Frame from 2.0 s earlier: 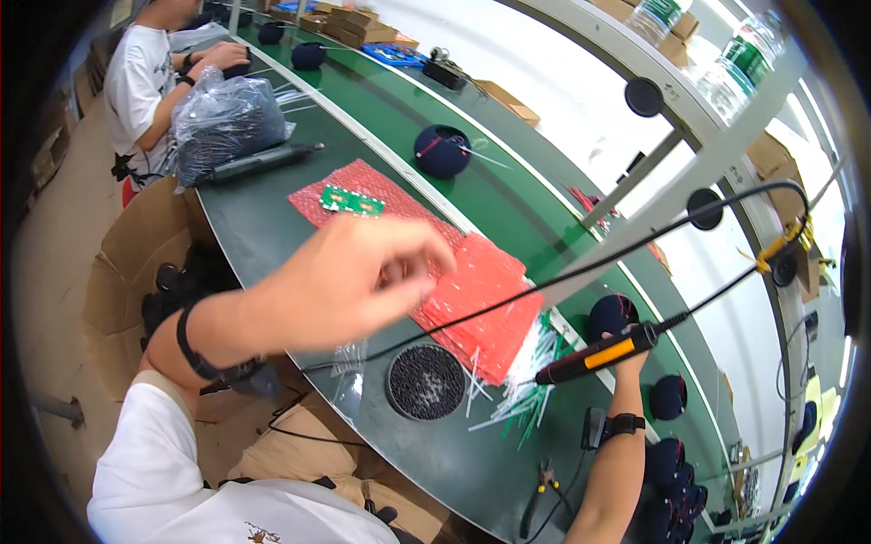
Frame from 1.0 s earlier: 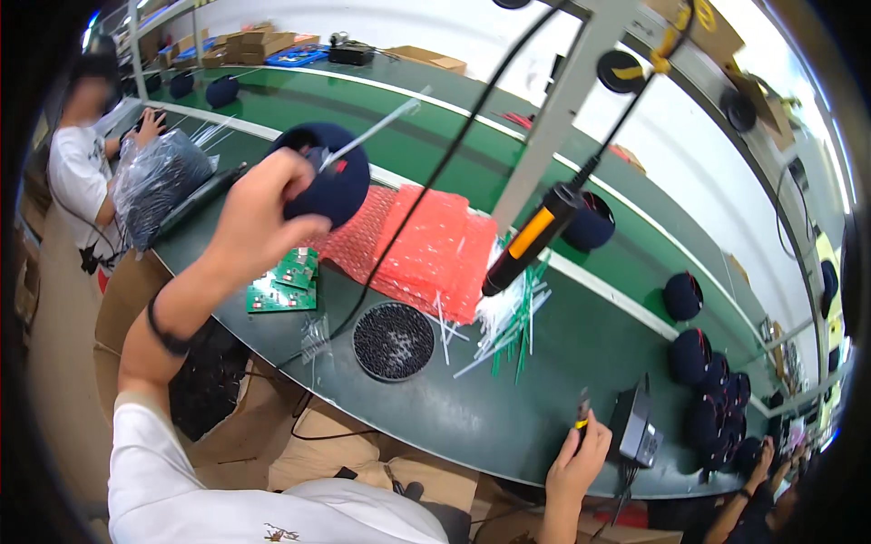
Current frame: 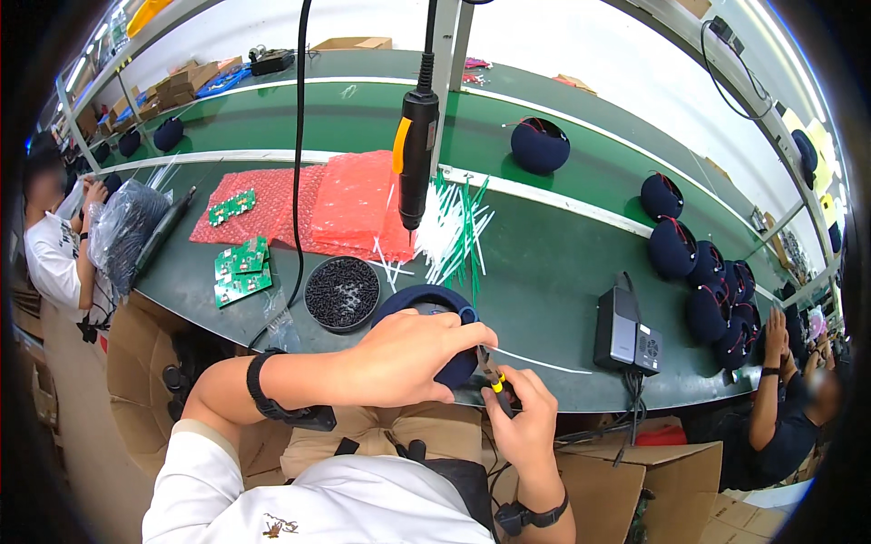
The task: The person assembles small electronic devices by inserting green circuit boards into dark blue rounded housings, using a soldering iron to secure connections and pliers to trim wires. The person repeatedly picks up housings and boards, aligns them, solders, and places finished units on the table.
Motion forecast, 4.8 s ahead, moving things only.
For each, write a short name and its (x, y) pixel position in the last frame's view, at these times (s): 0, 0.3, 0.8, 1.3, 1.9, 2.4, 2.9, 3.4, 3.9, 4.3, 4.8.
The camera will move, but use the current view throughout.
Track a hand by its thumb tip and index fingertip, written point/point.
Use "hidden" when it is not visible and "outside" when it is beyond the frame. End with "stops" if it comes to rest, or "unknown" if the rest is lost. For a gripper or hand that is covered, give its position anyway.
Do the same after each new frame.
dark blue round housing: (426, 330) (426, 331) (425, 331) (431, 340) (453, 331) (498, 151) (450, 129) (427, 136) stops
yellow and black cutting pliers: (497, 382) (495, 382) (493, 379) (532, 335) stops
small green circuit board: (250, 256) (250, 256) (250, 256) (250, 256) (250, 256) (250, 256) (250, 256) (250, 256) (250, 256) (257, 256) (266, 248)
left hand: (446, 396)/(484, 342) (448, 397)/(485, 341) (482, 362)/(474, 352) (425, 263)/(422, 260) (373, 297)/(380, 280) (401, 378)/(402, 372) (409, 375)/(410, 368) (409, 381)/(404, 375) (401, 380)/(399, 373) (256, 266)/(247, 251) (266, 265)/(250, 240)
right hand: (487, 393)/(501, 369) (487, 392)/(498, 366) (480, 384)/(493, 359) (526, 349)/(550, 322) (466, 393)/(493, 362) (514, 169)/(533, 159) (494, 138)/(502, 131) (521, 188)/(532, 196) (519, 187)/(531, 194) (522, 185)/(533, 191) (536, 192)/(541, 192)

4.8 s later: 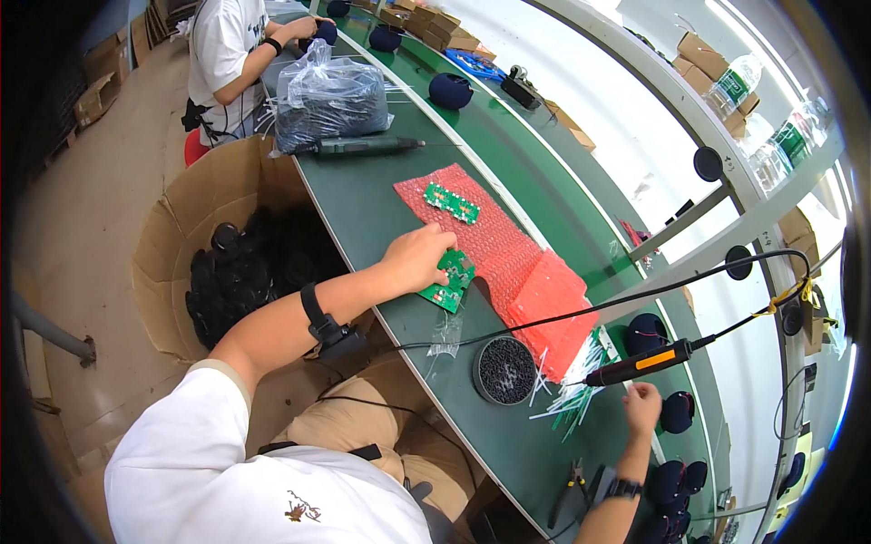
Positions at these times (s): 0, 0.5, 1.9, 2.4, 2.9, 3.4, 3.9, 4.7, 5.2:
small green circuit board: (456, 267) (482, 420) (507, 424) (505, 420) (505, 419) (508, 426) (482, 427) hidden hidden
red bubble wrap pouch: (548, 295) (548, 295) (548, 295) (549, 296) (553, 274) (549, 301) stops
left hand: (445, 280)/(450, 248) (469, 430)/(481, 404) (460, 420)/(462, 416) (520, 293)/(508, 277) (530, 251)/(524, 243) (360, 182)/(361, 182) (278, 292)/(274, 296) (313, 308)/(299, 307) (295, 297)/(290, 303)
right hand: (632, 387)/(633, 388) (490, 426)/(508, 409) (506, 429)/(520, 419) (503, 425)/(515, 417) (502, 422)/(513, 417) (506, 429)/(514, 425) (486, 434)/(494, 430) (460, 447)/(455, 424) (456, 439)/(465, 427)

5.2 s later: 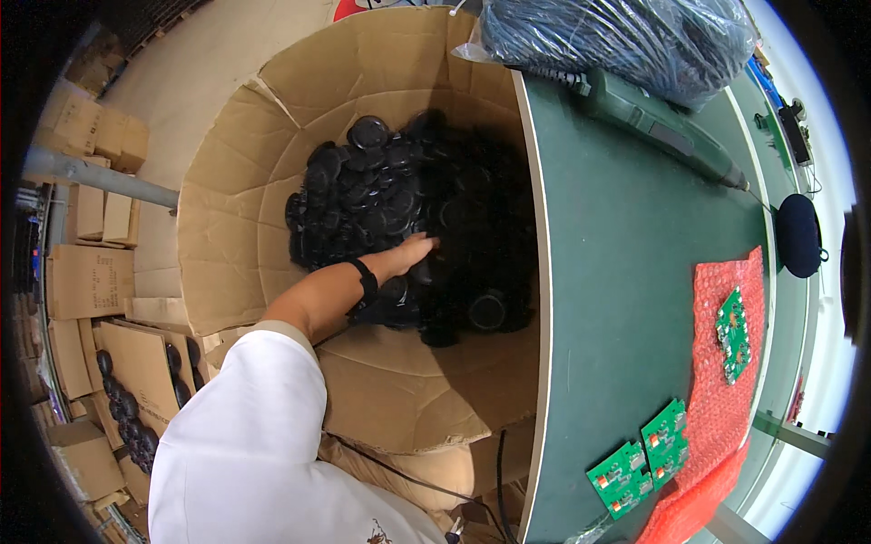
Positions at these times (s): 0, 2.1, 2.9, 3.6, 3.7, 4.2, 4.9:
black round plastic cover: hidden (662, 246) (700, 506) outside outside outside outside
bunch of black plastic covers: (427, 258) (659, 262) (652, 262) stops
left hand: (441, 242)/(433, 240) (654, 227)/(640, 190) (707, 445)/(747, 405) outside outside outside outside

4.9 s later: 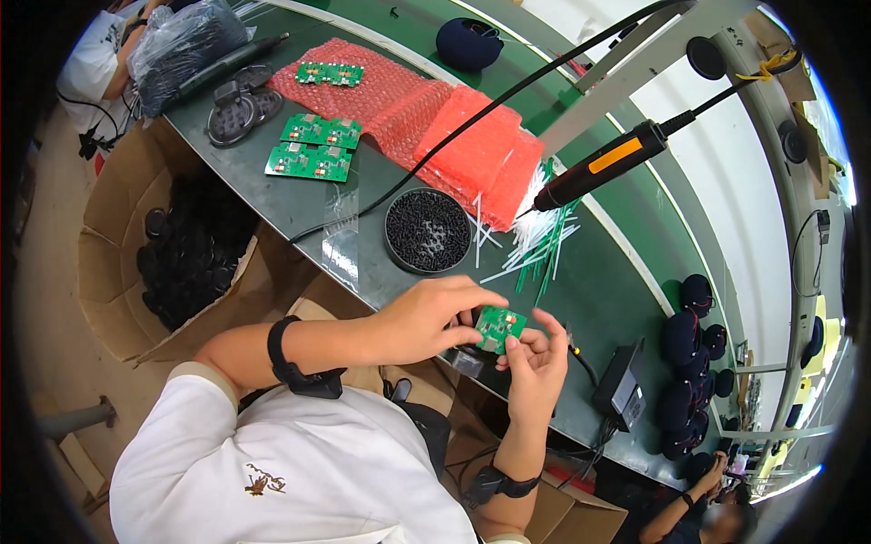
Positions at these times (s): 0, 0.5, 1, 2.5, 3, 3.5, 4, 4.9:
small green circuit board: (499, 328) (479, 336) hidden hidden hidden hidden (481, 340) (481, 327)
black round plastic cover: (475, 351) (474, 339) (489, 345) (490, 347) (492, 347) (492, 349) (482, 334) (482, 323)
left hand: (472, 346)/(500, 306) (449, 366)/(479, 335) (478, 354)/(487, 329) (474, 348)/(491, 330) (472, 350)/(489, 326) (478, 347)/(490, 332) (447, 386)/(469, 349) (458, 373)/(474, 339)
right hand: (508, 338)/(530, 313) (489, 356)/(499, 327) (486, 353)/(497, 337) (484, 357)/(496, 340) (486, 356)/(498, 342) (484, 355)/(497, 341) (488, 365)/(498, 341) (490, 333)/(502, 314)

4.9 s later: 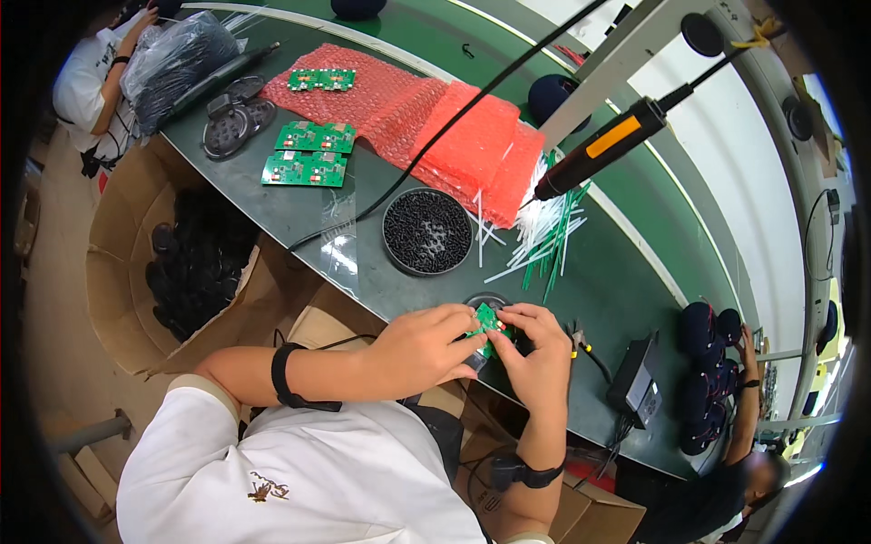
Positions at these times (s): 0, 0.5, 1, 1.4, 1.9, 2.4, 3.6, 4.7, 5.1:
black and orange electric screwdriver: (603, 148) (603, 154) (626, 263) (632, 284) (634, 300) (625, 308) (606, 285) stops
left hand: (466, 375)/(481, 340) (444, 238)/(441, 234) (443, 233)/(443, 231) (447, 218)/(445, 215) (472, 291)/(479, 282) (481, 326)/(497, 312) (484, 330)/(499, 300) stops
right hand: (497, 333)/(509, 313) (566, 179)/(591, 158) (574, 255)/(582, 218) (583, 264)/(597, 231) (589, 267)/(606, 252) (582, 270)/(602, 250) (559, 255)/(583, 240) (557, 254)/(576, 238) (550, 257)/(577, 242)

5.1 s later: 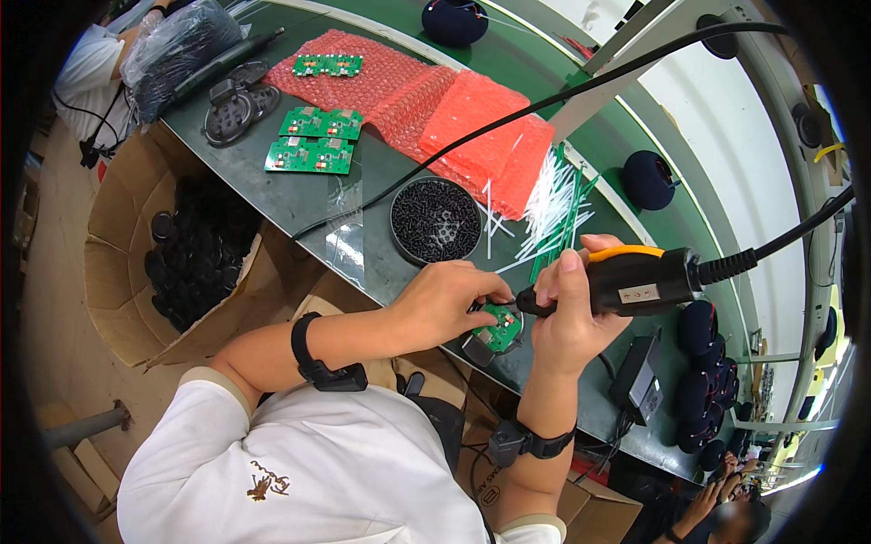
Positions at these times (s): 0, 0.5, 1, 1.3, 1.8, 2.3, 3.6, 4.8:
dark blue round housing: (648, 180) (648, 180) (648, 180) (648, 180) (648, 180) (648, 180) (648, 180) (695, 271)
small green circuit board: (498, 326) (498, 324) (498, 325) (497, 328) (495, 328) (525, 330) hidden hidden
black round plastic cover: (494, 330) (495, 330) (495, 329) (493, 331) (493, 329) (524, 332) hidden hidden
black and orange electric screwdriver: (616, 283) (612, 285) (622, 269) (622, 106) stops
left hand: (492, 323)/(505, 296) (490, 324)/(503, 297) (488, 320)/(503, 287) (482, 327)/(503, 291) (476, 322)/(491, 291) (462, 301)/(471, 288) (471, 321)/(478, 318) (490, 333)/(494, 327)
right hand: (563, 252)/(590, 238) (557, 254)/(578, 248) (569, 250)/(599, 222) (542, 294)/(560, 286) (509, 324)/(521, 313) (547, 334)/(546, 327) (670, 463)/(669, 462) (628, 293)/(650, 278)

